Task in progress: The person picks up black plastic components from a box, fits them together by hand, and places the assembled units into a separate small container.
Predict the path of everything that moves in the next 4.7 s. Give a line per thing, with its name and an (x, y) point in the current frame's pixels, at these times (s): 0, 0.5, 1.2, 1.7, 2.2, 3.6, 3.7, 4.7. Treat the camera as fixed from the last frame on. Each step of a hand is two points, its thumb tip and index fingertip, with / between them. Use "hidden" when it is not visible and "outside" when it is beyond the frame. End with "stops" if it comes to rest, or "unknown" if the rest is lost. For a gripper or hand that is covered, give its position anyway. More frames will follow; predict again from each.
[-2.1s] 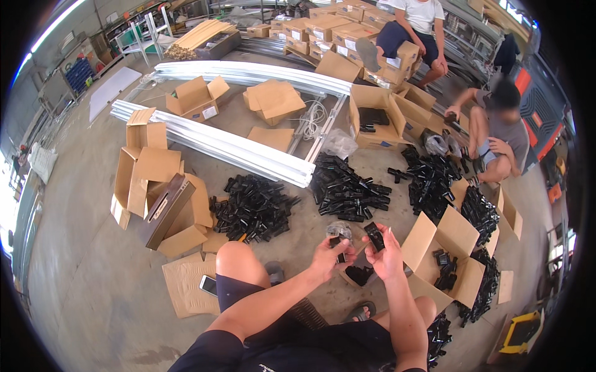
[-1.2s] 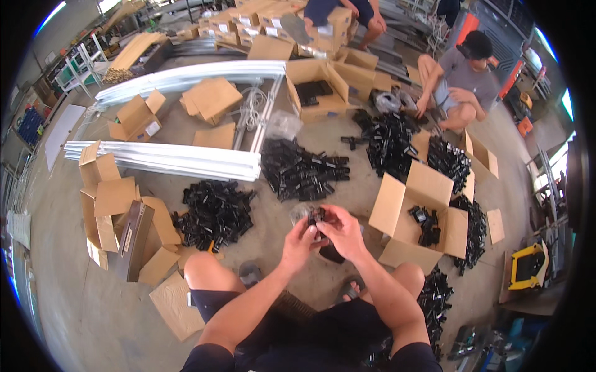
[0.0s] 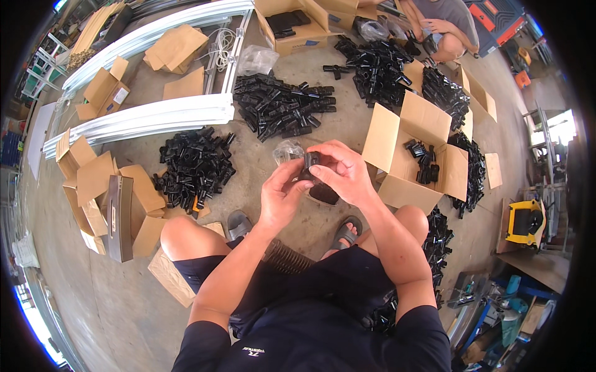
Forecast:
black clamp half: (308, 166) (308, 166) (285, 155) (298, 161) (307, 162) (292, 152) (293, 153) (300, 143)
black clamp half: (314, 163) (313, 164) (290, 154) (300, 157) (309, 158) (295, 148) (296, 149) (301, 139)
left hand: (309, 180)/(303, 157) (309, 184)/(304, 163) (288, 165)/(270, 145) (299, 173)/(274, 138) (305, 173)/(294, 139) (291, 162)/(266, 126) (292, 163)/(267, 127) (296, 154)/(291, 140)
right hand: (314, 170)/(309, 152) (315, 170)/(309, 149) (325, 156)/(332, 156) (328, 195)/(328, 191) (328, 193)/(329, 192) (330, 135)/(323, 134) (323, 139)/(318, 136) (328, 139)/(324, 134)

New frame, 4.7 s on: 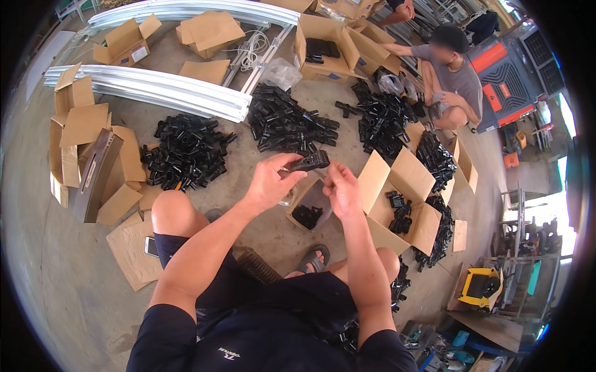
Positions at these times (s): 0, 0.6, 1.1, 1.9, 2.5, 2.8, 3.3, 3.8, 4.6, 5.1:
black clamp half: (308, 165) (309, 173) (313, 172) (312, 177) (308, 176) (293, 164) (292, 161) (295, 164) (305, 177) (302, 182)
black clamp half: (310, 161) (313, 169) (317, 169) (316, 173) (312, 173) (296, 161) (295, 157) (299, 161) (308, 174) (300, 177)
left hand: (302, 174)/(300, 159) (300, 184)/(302, 168) (305, 185)/(308, 168) (306, 189)/(308, 168) (303, 187)/(304, 168) (291, 170)/(293, 160) (294, 169)/(282, 139) (296, 171)/(284, 135) (297, 187)/(308, 156) (294, 188)/(310, 161)
right hand: (331, 168)/(328, 163) (320, 174)/(323, 159) (320, 177)/(325, 161) (318, 185)/(327, 162) (340, 170)/(335, 160) (304, 196)/(301, 190) (303, 196)/(301, 187) (316, 182)/(307, 182) (317, 180)/(316, 174) (306, 188)/(307, 180)

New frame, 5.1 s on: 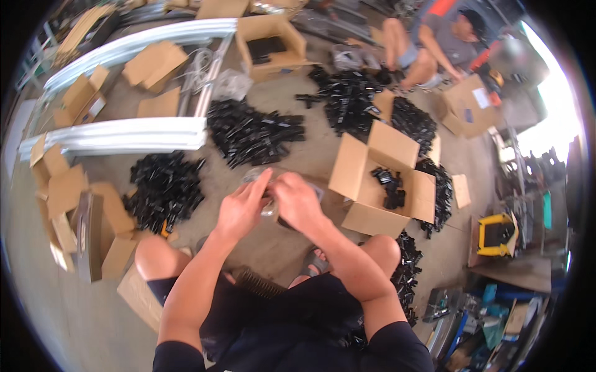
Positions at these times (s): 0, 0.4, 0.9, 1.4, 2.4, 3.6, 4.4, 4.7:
black clamp half: (268, 193) (256, 191) (256, 179) (257, 180) (262, 181) (263, 183) (265, 187) (268, 187)
left hand: (263, 201)/(267, 170) (258, 197)/(257, 172) (250, 189)/(251, 174) (253, 189)/(253, 174) (257, 190)/(259, 176) (259, 192)/(261, 179) (261, 195)/(262, 182) (265, 197)/(266, 183)
right hand: (275, 197)/(273, 189) (270, 193)/(272, 181) (267, 182)/(268, 171) (269, 181)/(269, 171) (272, 182)/(271, 173) (273, 183)/(269, 177) (274, 181)/(270, 174) (279, 180)/(272, 174)

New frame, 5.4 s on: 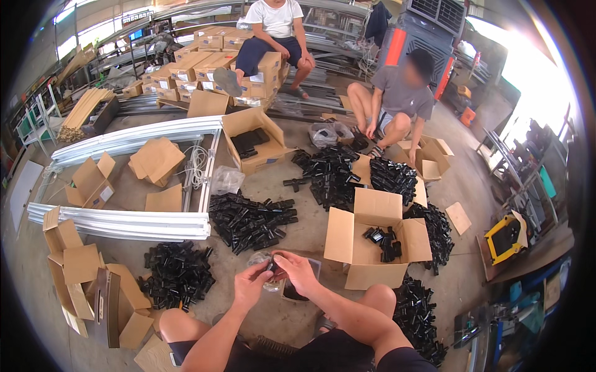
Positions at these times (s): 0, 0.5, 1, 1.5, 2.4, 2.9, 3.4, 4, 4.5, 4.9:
black clamp half: (270, 265) (270, 267) (253, 260) (244, 243) (237, 251) (243, 247) (268, 250) (275, 251) (272, 250) (273, 259)
black clamp half: (274, 263) (274, 265) (256, 259) (246, 242) (240, 250) (247, 246) (270, 249) (277, 250) (275, 249) (276, 258)
left hand: (269, 273)/(268, 262) (267, 271)/(268, 263) (247, 261)/(249, 253) (238, 250)/(241, 242) (233, 257)/(234, 250) (239, 253)/(241, 246) (261, 258)/(263, 249) (270, 257)/(270, 248) stops
right hand: (278, 257)/(272, 254) (277, 257)/(270, 259) (296, 243)/(291, 242) (303, 284)/(305, 283) (270, 268)/(271, 268) (271, 259)/(271, 258) (285, 255)/(283, 250) (285, 254)/(282, 249) (279, 254)/(280, 250) (276, 252)/(285, 257)

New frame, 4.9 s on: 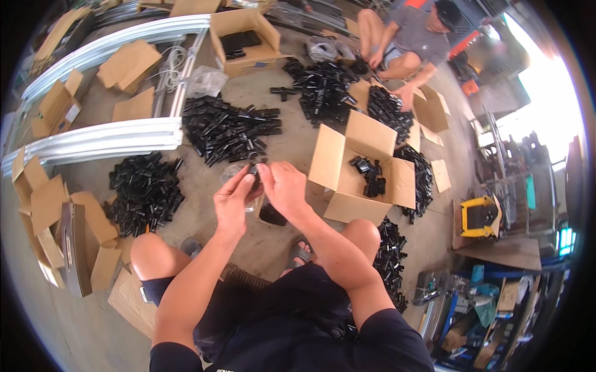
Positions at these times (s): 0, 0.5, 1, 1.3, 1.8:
black clamp half: (253, 176) (246, 172) (242, 169) stops
black clamp half: (257, 175) (250, 171) (246, 168) stops

